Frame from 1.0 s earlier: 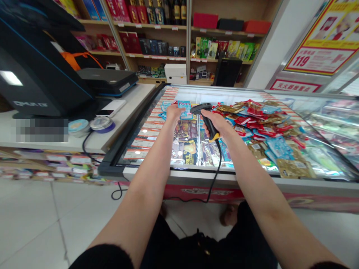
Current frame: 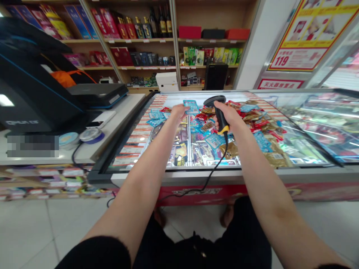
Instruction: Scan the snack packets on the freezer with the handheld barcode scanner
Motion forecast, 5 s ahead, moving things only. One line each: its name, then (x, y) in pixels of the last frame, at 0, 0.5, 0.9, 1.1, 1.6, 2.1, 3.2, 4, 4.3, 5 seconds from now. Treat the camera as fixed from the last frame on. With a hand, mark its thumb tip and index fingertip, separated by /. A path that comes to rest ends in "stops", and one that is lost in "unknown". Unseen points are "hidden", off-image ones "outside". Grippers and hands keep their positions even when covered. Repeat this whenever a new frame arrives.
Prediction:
black and yellow barcode scanner: (219, 111) (244, 110) (220, 110) (205, 111) (198, 116) (196, 119) (195, 120) (193, 119) (193, 119) (229, 105)
blue snack packet: (191, 107) (205, 118) hidden hidden hidden hidden hidden hidden hidden hidden
red snack packet: (166, 110) (166, 110) (166, 110) (168, 110) (173, 112) (171, 118) (175, 113) (175, 108) (176, 108) (198, 105)
left hand: (194, 109)/(191, 106) (206, 118)/(208, 111) (185, 116)/(186, 111) (173, 115)/(175, 112) (175, 112)/(172, 109) (173, 121)/(174, 118) (174, 116)/(171, 115) (174, 112)/(173, 112) (174, 112)/(173, 112) (196, 109)/(195, 108)
right hand: (214, 101)/(214, 110) (242, 97)/(238, 107) (216, 99)/(216, 108) (200, 102)/(202, 110) (193, 108)/(195, 115) (190, 111)/(192, 118) (188, 111)/(192, 118) (186, 110)/(190, 120) (187, 110)/(190, 120) (228, 92)/(225, 102)

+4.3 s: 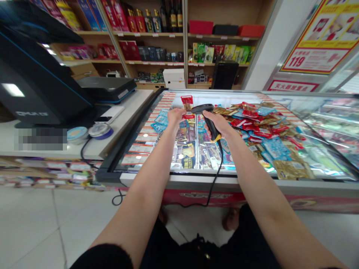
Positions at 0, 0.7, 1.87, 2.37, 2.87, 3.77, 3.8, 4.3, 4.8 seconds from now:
black and yellow barcode scanner: (208, 120) (248, 107) (210, 116) (199, 119) (197, 121) (199, 123) (199, 123) (227, 111) (251, 109)
red snack packet: (188, 107) (212, 105) hidden hidden hidden hidden hidden hidden hidden
blue snack packet: hidden (178, 112) (166, 116) (177, 116) (177, 114) (176, 112) (176, 112) (192, 113) (219, 117)
left hand: (186, 111)/(184, 111) (209, 109)/(208, 107) (175, 126)/(178, 122) (176, 118)/(175, 116) unknown
right hand: (202, 110)/(204, 120) (248, 92)/(243, 103) (205, 104)/(207, 114) (193, 109)/(196, 118) (191, 112)/(195, 122) (192, 113)/(196, 122) (193, 112)/(196, 122) (224, 96)/(222, 108) (252, 96)/(246, 107)

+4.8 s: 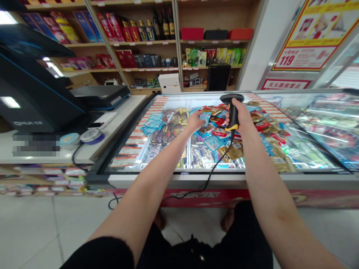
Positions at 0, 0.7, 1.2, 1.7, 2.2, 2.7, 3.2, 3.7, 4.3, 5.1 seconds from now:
black and yellow barcode scanner: (233, 109) (204, 111) (191, 116) (189, 120) (187, 122) (188, 122) (211, 112) (229, 112) (215, 113) (189, 122)
blue snack packet: (156, 119) (160, 117) (163, 116) (166, 113) (169, 111) (169, 111) (179, 112) (207, 117) hidden hidden
blue snack packet: hidden hidden hidden hidden (154, 120) (154, 120) (154, 120) (154, 120) (154, 120) (161, 116)
left hand: (203, 121)/(204, 114) (164, 120)/(161, 115) unknown
right hand: (232, 97)/(228, 107) (201, 103)/(201, 107) (188, 110)/(188, 113) (182, 113)/(186, 116) (179, 118)/(184, 122) (180, 119)/(184, 123) (204, 105)/(207, 110) (224, 104)/(226, 109) (208, 106)/(210, 110) (183, 118)/(186, 122)

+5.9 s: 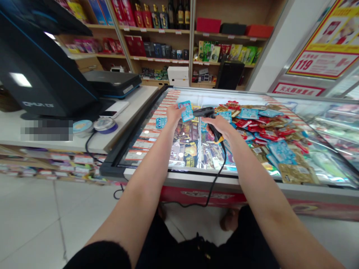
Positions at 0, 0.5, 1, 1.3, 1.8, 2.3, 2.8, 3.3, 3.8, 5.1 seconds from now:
black and yellow barcode scanner: (209, 121) (209, 122) (212, 121) (240, 114) (266, 111) (256, 114) (212, 120) (214, 122) stops
blue snack packet: (186, 111) (186, 112) (188, 113) (199, 110) (236, 111) (231, 113) stops
blue snack packet: (161, 123) (161, 123) (161, 123) (161, 123) (161, 123) (161, 123) (167, 121) (187, 116) (190, 112) (193, 111)
left hand: (187, 108)/(186, 107) (188, 107)/(185, 108) (187, 110)/(185, 110) (198, 108)/(195, 108) (233, 113)/(234, 103) (208, 114)/(208, 108) (174, 125)/(158, 117) (187, 123)/(186, 111) (192, 114)/(187, 111) (191, 112)/(190, 110)
right hand: (201, 120)/(207, 125) (200, 122)/(207, 126) (203, 119)/(210, 122) (232, 106)/(236, 111) (261, 101)/(261, 108) (249, 105)/(251, 110) (204, 115)/(209, 118) (206, 118)/(210, 121) (203, 118)/(210, 123) (207, 120)/(211, 123)

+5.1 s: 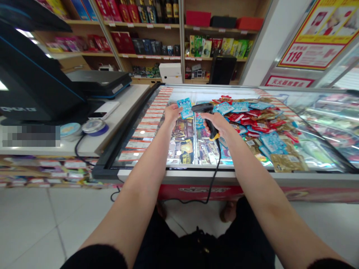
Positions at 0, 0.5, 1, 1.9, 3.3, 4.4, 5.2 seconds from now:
black and yellow barcode scanner: (208, 118) (243, 105) (261, 104) (232, 104) (218, 111) (208, 119) (209, 118)
blue snack packet: (186, 108) (208, 104) (233, 105) hidden hidden hidden hidden
blue snack packet: hidden hidden hidden (206, 117) (197, 115) (184, 108) (184, 109)
left hand: (184, 109)/(182, 107) (205, 105)/(204, 102) (225, 106)/(229, 99) (195, 115)/(196, 113) (198, 115)/(191, 114) (183, 108)/(179, 108) (181, 110)/(178, 110)
right hand: (200, 116)/(204, 119) (235, 97)/(238, 103) (255, 96)/(257, 102) (226, 93)/(227, 100) (213, 101)/(215, 107) (200, 117)/(205, 123) (203, 115)/(206, 122)

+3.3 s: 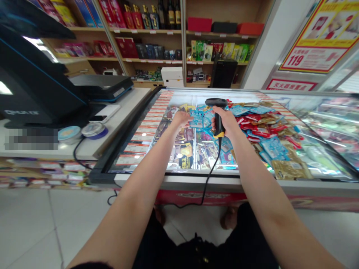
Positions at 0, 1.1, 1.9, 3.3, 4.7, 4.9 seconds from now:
black and yellow barcode scanner: (217, 115) (206, 123) (207, 123) (236, 112) (211, 119) (206, 120)
blue snack packet: (196, 119) (183, 112) (183, 113) (148, 127) stops
blue snack packet: hidden hidden hidden (203, 120) (188, 110) (184, 111)
left hand: (197, 119)/(190, 118) (182, 112)/(178, 112) (180, 113)/(177, 113) (201, 114)/(196, 115) (187, 111)/(183, 113) (182, 112)/(178, 114)
right hand: (212, 105)/(214, 111) (199, 121)/(204, 128) (201, 119)/(204, 126) (230, 105)/(231, 110) (203, 114)/(208, 119) (198, 115)/(202, 120)

